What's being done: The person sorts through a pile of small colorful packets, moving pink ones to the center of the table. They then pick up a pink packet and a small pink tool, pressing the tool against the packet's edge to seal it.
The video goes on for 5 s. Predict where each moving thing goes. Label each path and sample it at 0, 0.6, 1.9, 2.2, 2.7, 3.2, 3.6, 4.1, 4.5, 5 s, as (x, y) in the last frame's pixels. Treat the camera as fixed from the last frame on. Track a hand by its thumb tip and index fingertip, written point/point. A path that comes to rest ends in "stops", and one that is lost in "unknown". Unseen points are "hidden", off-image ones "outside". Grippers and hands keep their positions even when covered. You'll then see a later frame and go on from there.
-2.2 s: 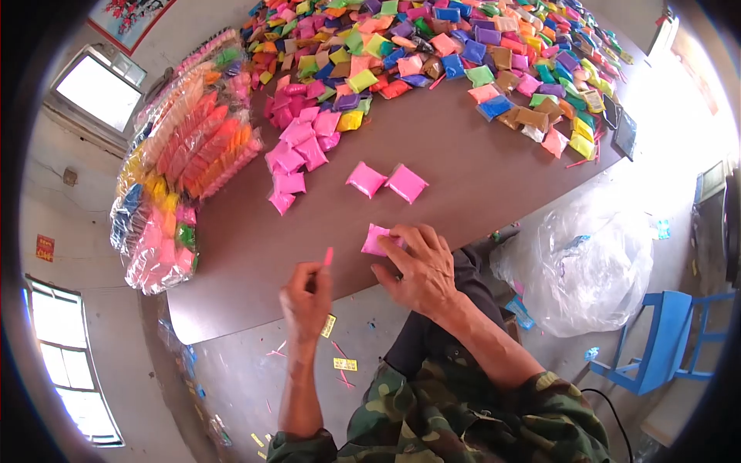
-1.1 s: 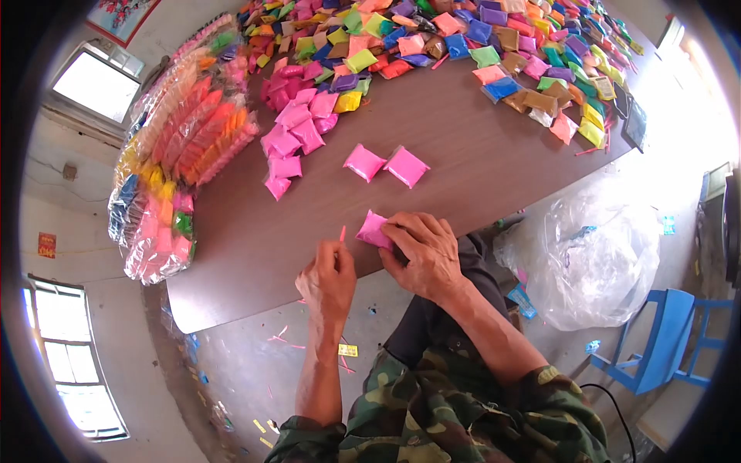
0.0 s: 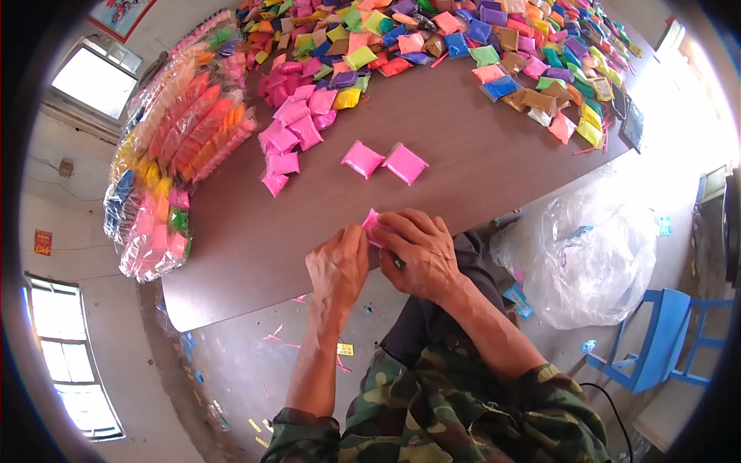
left hand: (360, 231)/(357, 236) (362, 215)/(355, 220) (357, 241)/(355, 248) (360, 245)/(357, 255) (350, 243)/(348, 250) (357, 253)/(353, 260) (360, 257)/(354, 267) (361, 256)/(356, 263) (362, 255)/(356, 266) (344, 246)/(341, 253)

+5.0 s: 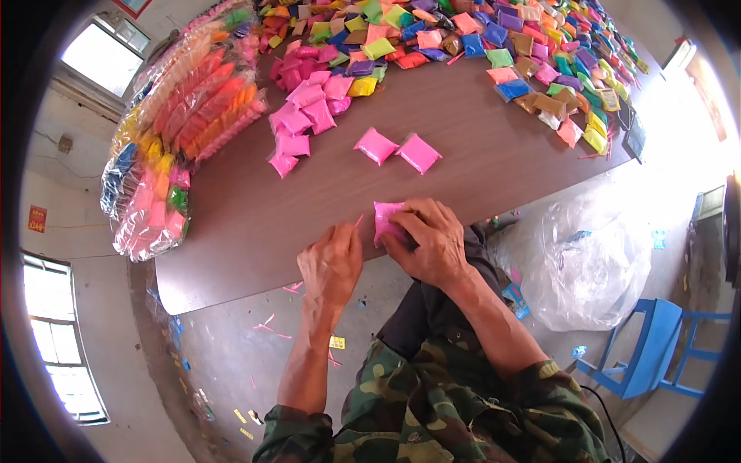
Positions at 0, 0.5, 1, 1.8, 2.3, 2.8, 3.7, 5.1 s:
small pink stick tool: (359, 222) (366, 223) (366, 225) (365, 228) (359, 225) (355, 235) hidden (311, 217)
pink clay packet: (390, 222) (386, 225) (387, 226) (387, 227) (381, 233) (384, 232) (388, 231) (499, 132)
left hand: (353, 231)/(350, 238) (360, 233)/(355, 239) (364, 231)/(360, 237) (361, 237)/(355, 243) (353, 236)/(350, 245) (351, 245)/(347, 251) (369, 218)/(365, 223) (307, 224)/(307, 229)
right hand: (391, 237)/(395, 218) (392, 231)/(395, 224) (390, 233)/(396, 223) (385, 232)/(393, 213) (392, 247)/(387, 224) (390, 244)/(387, 224) (390, 243)/(390, 224) (489, 172)/(506, 133)

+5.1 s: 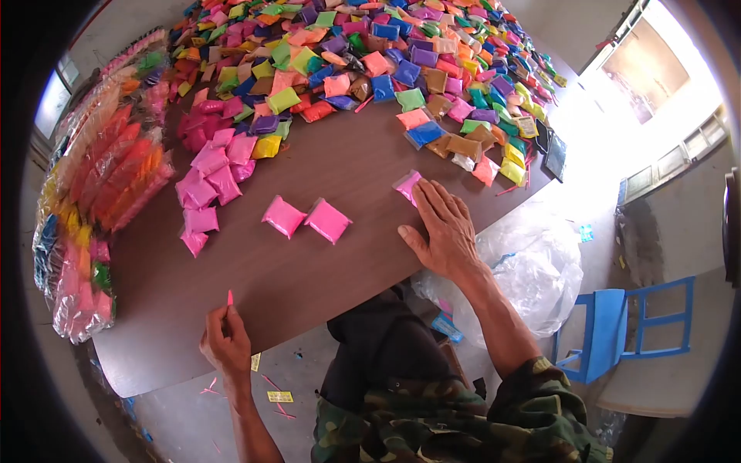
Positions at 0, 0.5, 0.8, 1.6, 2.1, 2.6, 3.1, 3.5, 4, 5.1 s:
small pink stick tool: (230, 299) (230, 299) (230, 299) (231, 301) (232, 299) (231, 300) (230, 299) (230, 299) (258, 302) hidden
pink clay packet: (411, 188) (412, 189) (413, 193) (423, 194) (420, 188) (407, 180) (395, 174) (399, 180) stops
pink clay packet: (328, 221) (328, 221) (328, 221) (328, 221) (328, 221) (328, 221) (328, 221) (326, 221) (316, 278) (315, 282)
left hand: (228, 307)/(229, 312) (229, 308)/(227, 312) (229, 308)/(228, 314) (229, 310)/(229, 315) (231, 307)/(230, 312) (230, 308)/(230, 314) (230, 308)/(229, 314) (230, 309)/(229, 314) (255, 310)/(253, 313) (296, 292)/(292, 300)
right hand: (403, 230)/(419, 187) (405, 231)/(420, 187) (405, 235)/(416, 185) (405, 239)/(427, 184) (408, 236)/(424, 184) (391, 222)/(408, 173) (378, 222)/(389, 173) (329, 258)/(327, 220) (324, 302)/(330, 257) (328, 300)/(332, 266)

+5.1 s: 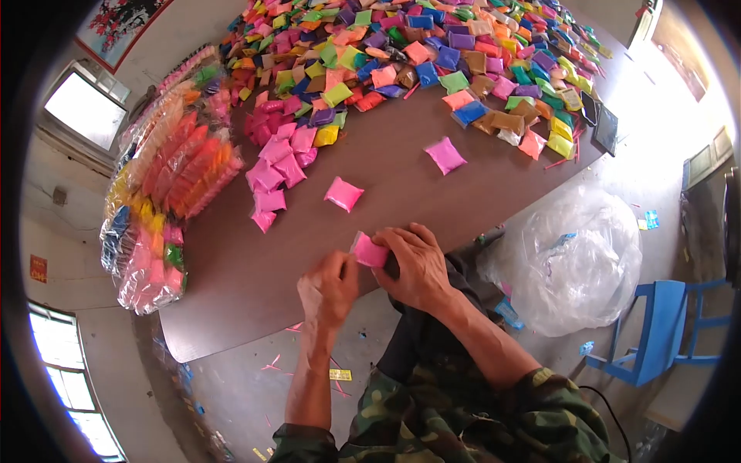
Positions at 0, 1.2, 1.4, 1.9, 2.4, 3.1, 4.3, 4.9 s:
small pink stick tool: hidden hidden hidden hidden hidden (341, 235) (323, 252) (331, 253)
pink clay packet: (369, 250) (365, 249) (363, 250) (369, 250) (367, 252) (364, 253) (355, 252) (352, 262)
left hand: (351, 258)/(347, 266) (345, 265)/(345, 271) (351, 265)/(350, 271) (357, 234)/(349, 238) (347, 251)/(341, 254) (335, 241)/(329, 244) (320, 258)/(317, 268) (327, 262)/(323, 271)
right hand: (380, 267)/(382, 233) (377, 269)/(377, 248) (375, 270)/(377, 253) (377, 267)/(376, 252) (374, 276)/(374, 251) (365, 272)/(369, 249) (370, 271)/(366, 249) (371, 278)/(364, 254)

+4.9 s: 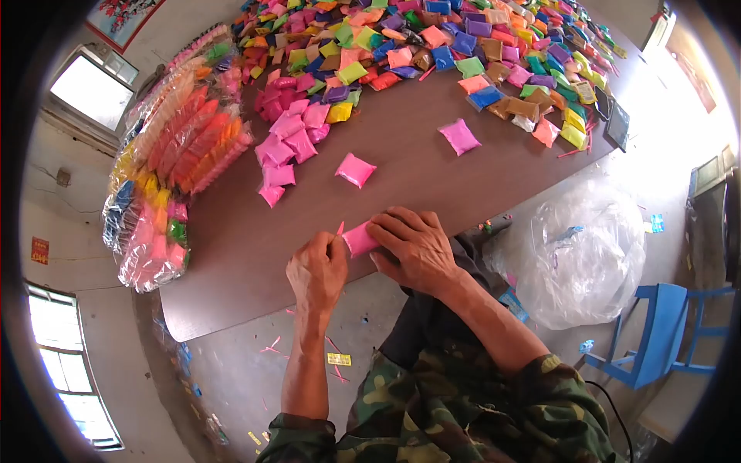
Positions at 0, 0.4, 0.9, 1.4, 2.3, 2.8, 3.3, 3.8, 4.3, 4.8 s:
small pink stick tool: (340, 229) (339, 233) (336, 238) (332, 244) (325, 233) (322, 228) stops
pink clay packet: (361, 238) (359, 238) (359, 236) (365, 225) (377, 237) (395, 197) (429, 205) (426, 164) (434, 148) (437, 147)
left hand: (336, 238)/(332, 247) (333, 241)/(330, 250) (346, 253)/(343, 262) (332, 256)/(327, 264) (371, 232)/(362, 239) (318, 235)/(315, 243) stops
right hand: (380, 256)/(375, 230) (378, 252)/(373, 230) (377, 252)/(376, 233) (385, 231)/(391, 229) (395, 240)/(397, 235) (429, 211)/(429, 209) (458, 205)/(460, 186) (445, 183)/(436, 172) (450, 164)/(443, 153) (381, 197)/(375, 174)

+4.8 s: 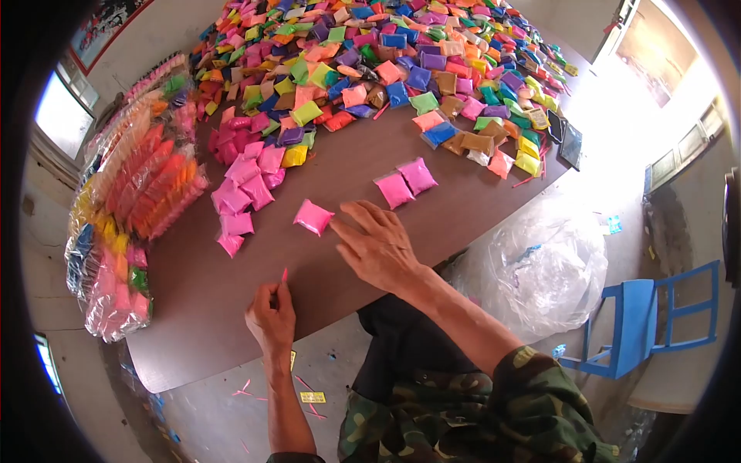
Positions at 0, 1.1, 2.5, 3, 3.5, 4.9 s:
small pink stick tool: (285, 275) (285, 277) (317, 274) (332, 260) (314, 274) (319, 282)
pink clay packet: (313, 216) (331, 275) (334, 281) stops
left hand: (280, 283)/(278, 291) (282, 284)/(279, 291) (312, 283)/(307, 284) (323, 264)/(318, 268) (309, 282)/(303, 287) (317, 289)/(314, 294)
right hand: (343, 245)/(335, 223) (337, 319)/(323, 283) (348, 305)/(340, 289) (350, 302)/(341, 286) stops

